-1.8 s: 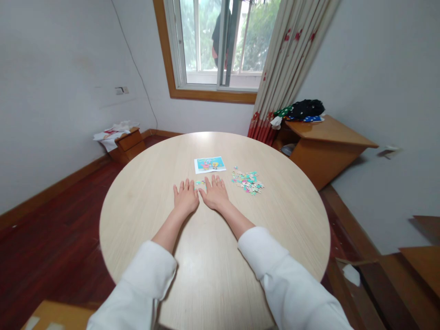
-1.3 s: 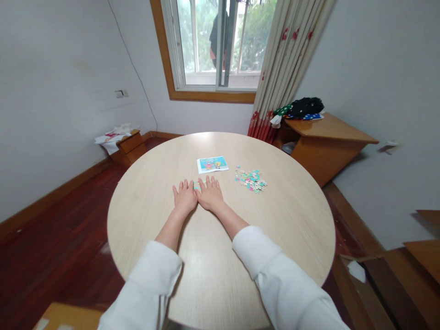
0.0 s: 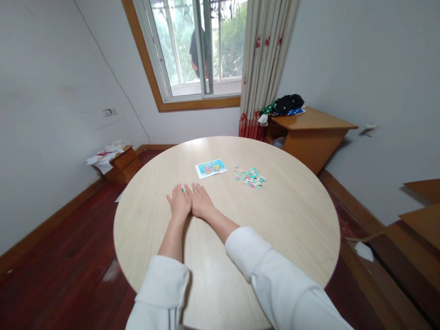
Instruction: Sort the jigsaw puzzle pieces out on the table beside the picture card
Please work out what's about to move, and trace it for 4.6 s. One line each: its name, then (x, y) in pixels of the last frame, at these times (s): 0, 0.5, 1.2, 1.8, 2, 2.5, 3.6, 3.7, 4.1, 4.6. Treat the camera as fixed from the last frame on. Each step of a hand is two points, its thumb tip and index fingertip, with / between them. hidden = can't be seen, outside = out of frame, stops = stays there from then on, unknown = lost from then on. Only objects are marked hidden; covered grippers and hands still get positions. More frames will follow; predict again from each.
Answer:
small bunch of jigsaw pieces: (185, 191) (193, 194) stops
left hand: (184, 193)/(180, 185) (184, 192)/(181, 183) (196, 194)/(201, 190) (233, 197)/(230, 187) (232, 196)/(230, 188) (225, 194)/(223, 187) (217, 197)/(208, 189) (217, 198)/(208, 190) (215, 201)/(206, 193) (215, 204)/(206, 195)
right hand: (190, 199)/(187, 186) (203, 190)/(202, 180) (229, 191)/(224, 185) (242, 183)/(239, 175) (238, 184)/(236, 176) (237, 181)/(233, 174) (237, 180)/(237, 175) stops

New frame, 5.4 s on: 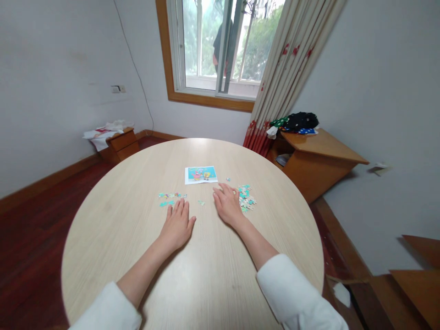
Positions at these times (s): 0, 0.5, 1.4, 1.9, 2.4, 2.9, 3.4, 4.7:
right hand: (214, 196)/(212, 191) (210, 202)/(210, 193) (217, 196)/(215, 196) (219, 202)/(213, 199) (235, 195)/(229, 199) (225, 199)/(218, 194) (222, 200)/(222, 204) (232, 193)/(238, 184)

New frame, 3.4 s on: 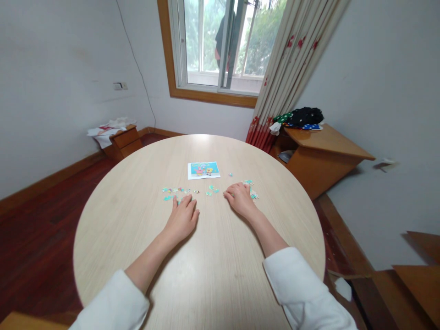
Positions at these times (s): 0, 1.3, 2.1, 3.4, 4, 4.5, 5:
left hand: (196, 210)/(198, 206) (204, 211)/(205, 203) (204, 213)/(202, 208) (210, 216)/(208, 204) (211, 218)/(211, 208) (211, 217)/(212, 210) (210, 215)/(210, 201)
right hand: (225, 194)/(224, 198) (235, 187)/(240, 179) (211, 206)/(207, 196) (226, 201)/(225, 193) (227, 193)/(221, 194) (225, 193)/(223, 195) (228, 193)/(228, 184)

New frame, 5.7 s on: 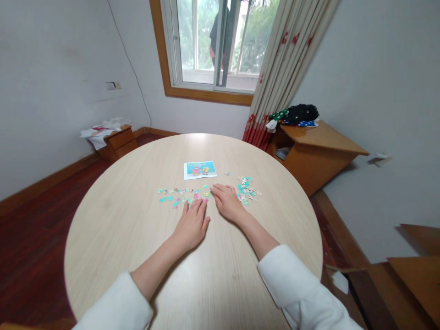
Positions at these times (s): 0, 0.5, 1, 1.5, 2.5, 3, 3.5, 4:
single blue jigsaw piece: (228, 173) (228, 173) (226, 174) (219, 181) hidden hidden hidden hidden
right hand: (216, 197)/(207, 191) (209, 204)/(201, 198) (222, 185)/(221, 177) (220, 189)/(215, 187) (238, 195)/(235, 196) (226, 196)/(220, 189) (216, 199)/(208, 194) (223, 194)/(223, 188)

